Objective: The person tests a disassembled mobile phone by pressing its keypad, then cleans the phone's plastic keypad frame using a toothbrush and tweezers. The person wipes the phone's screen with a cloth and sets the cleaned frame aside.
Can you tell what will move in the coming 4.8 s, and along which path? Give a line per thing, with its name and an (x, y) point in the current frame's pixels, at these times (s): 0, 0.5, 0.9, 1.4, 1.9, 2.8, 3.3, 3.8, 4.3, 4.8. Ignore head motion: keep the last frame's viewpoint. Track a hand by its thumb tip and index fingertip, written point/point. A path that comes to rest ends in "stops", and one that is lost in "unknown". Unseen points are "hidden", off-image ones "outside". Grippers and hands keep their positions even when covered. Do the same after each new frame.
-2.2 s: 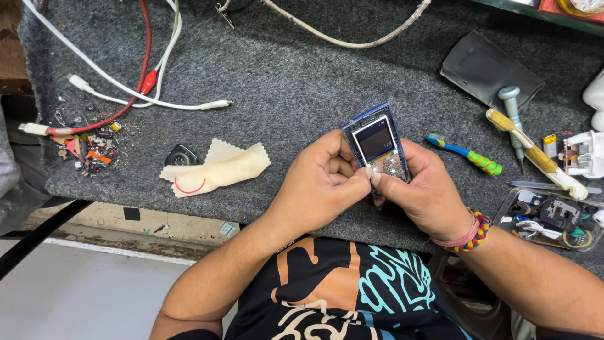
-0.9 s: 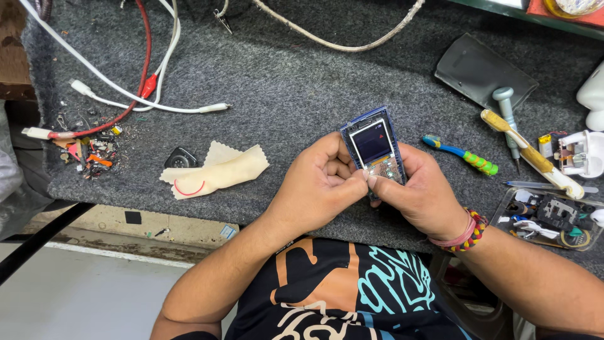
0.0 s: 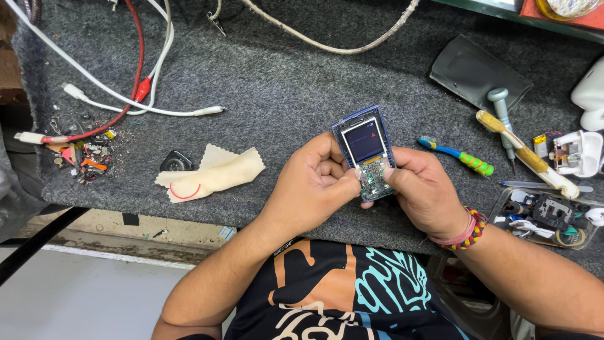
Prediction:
blue disassembled keypad phone: (366, 155) (367, 154) (367, 155) (367, 154) (367, 155) (379, 155) stops
right hand: (386, 171)/(361, 171) (386, 172)/(361, 170) (387, 173)/(361, 170) (388, 173)/(362, 171) (386, 173)/(360, 172) (374, 175)/(366, 161) (373, 175)/(365, 164) (376, 174)/(365, 163) (371, 177)/(365, 162) (371, 178)/(364, 165)

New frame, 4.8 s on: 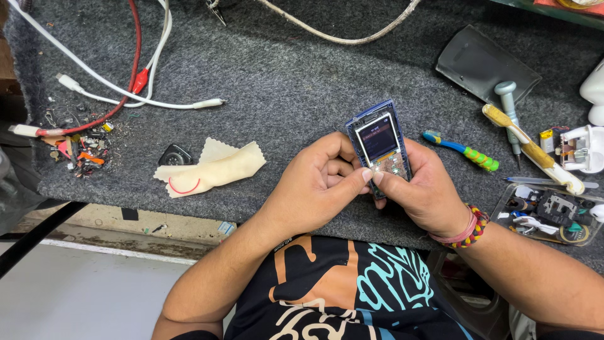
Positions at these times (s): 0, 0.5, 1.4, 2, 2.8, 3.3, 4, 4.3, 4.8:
right hand: (374, 174)/(367, 160) (375, 172)/(367, 161) (382, 170)/(370, 159) (397, 159)/(369, 153) (376, 171)/(369, 157) (381, 169)/(369, 155) stops

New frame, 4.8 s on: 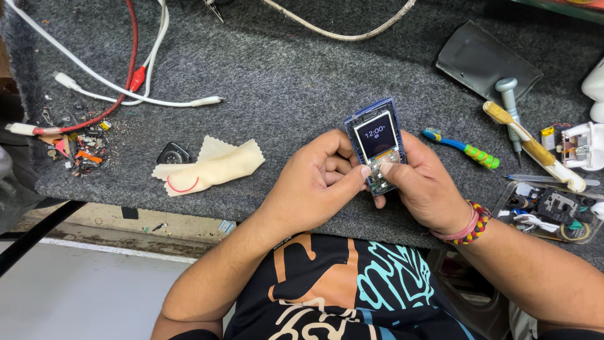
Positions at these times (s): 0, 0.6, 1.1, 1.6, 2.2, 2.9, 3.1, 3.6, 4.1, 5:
left hand: (367, 172)/(361, 162) (368, 173)/(363, 162) (366, 171)/(361, 159) (366, 171)/(361, 160) (369, 173)/(362, 164) (367, 172)/(362, 161) (368, 172)/(364, 159) (367, 172)/(361, 160) (366, 171)/(360, 158) (361, 164)/(362, 145)
right hand: (382, 165)/(368, 152) (383, 164)/(370, 153) (391, 169)/(369, 149) (383, 165)/(369, 150) (381, 166)/(370, 152) (396, 157)/(369, 148) (398, 155)/(369, 149) (394, 155)/(367, 153) (397, 159)/(366, 149) (386, 155)/(363, 143)

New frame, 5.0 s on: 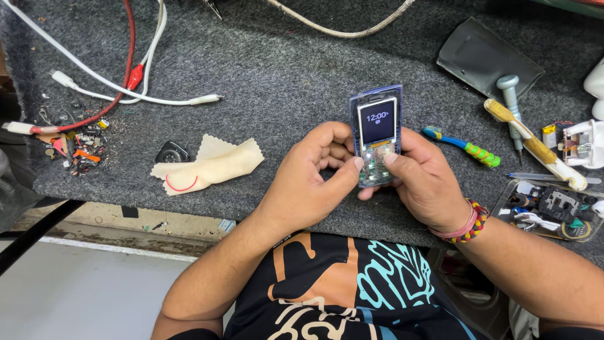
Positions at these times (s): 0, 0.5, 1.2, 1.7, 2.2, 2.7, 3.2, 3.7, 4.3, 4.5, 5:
left hand: (362, 163)/(362, 143) (358, 156)/(361, 143) (360, 160)/(359, 147) (359, 158)/(359, 143) (362, 165)/(363, 147) (363, 167)/(364, 148) (363, 168)/(365, 145) (371, 176)/(369, 146) (372, 180)/(370, 149) (370, 178)/(371, 148) (368, 172)/(370, 150)
right hand: (386, 153)/(364, 141) (378, 161)/(357, 148) (379, 161)/(357, 150) (380, 164)/(359, 152) (384, 164)/(362, 155) (385, 164)/(363, 160) (380, 162)/(362, 155) (375, 166)/(368, 153) (375, 166)/(366, 156) (375, 165)/(367, 155) (373, 163)/(366, 150)

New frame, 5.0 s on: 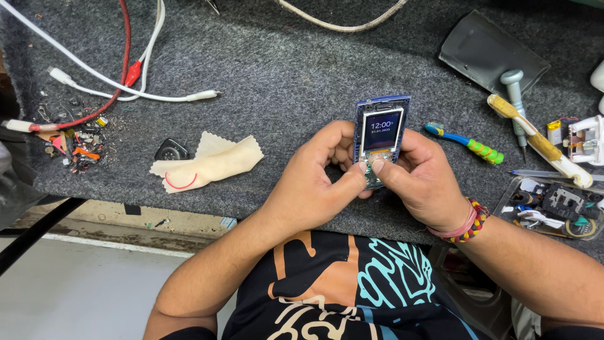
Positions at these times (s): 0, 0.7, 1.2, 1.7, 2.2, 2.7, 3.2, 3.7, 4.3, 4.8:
right hand: (374, 161)/(367, 148) (373, 166)/(362, 145) (365, 183)/(360, 136) (369, 172)/(361, 137) (370, 170)/(364, 137) (368, 173)/(362, 137) (366, 176)/(361, 140) (372, 170)/(361, 139) (385, 161)/(366, 148) (384, 161)/(364, 150)

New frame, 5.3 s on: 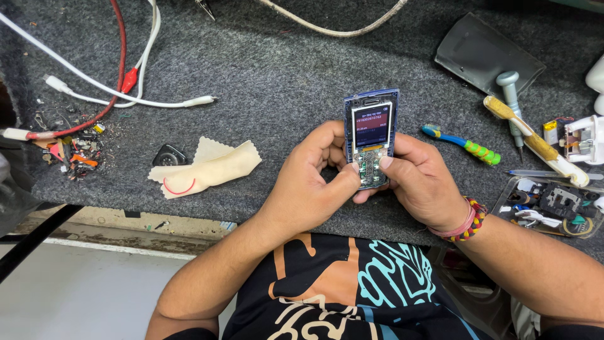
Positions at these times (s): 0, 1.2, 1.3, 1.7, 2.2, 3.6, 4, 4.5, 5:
left hand: (361, 166)/(364, 142) (359, 167)/(365, 140) (359, 167)/(365, 140) (358, 168)/(368, 124) (352, 155)/(372, 123) (364, 211)/(383, 197) (393, 231)/(387, 217) (385, 219)/(382, 208) (385, 221)/(385, 207)
right hand: (384, 159)/(360, 151) (380, 159)/(357, 152) (379, 160)/(358, 149) (375, 165)/(361, 143) (420, 220)/(418, 188) (562, 238)/(574, 234) (525, 253)/(513, 243) (543, 234)/(526, 235) outside

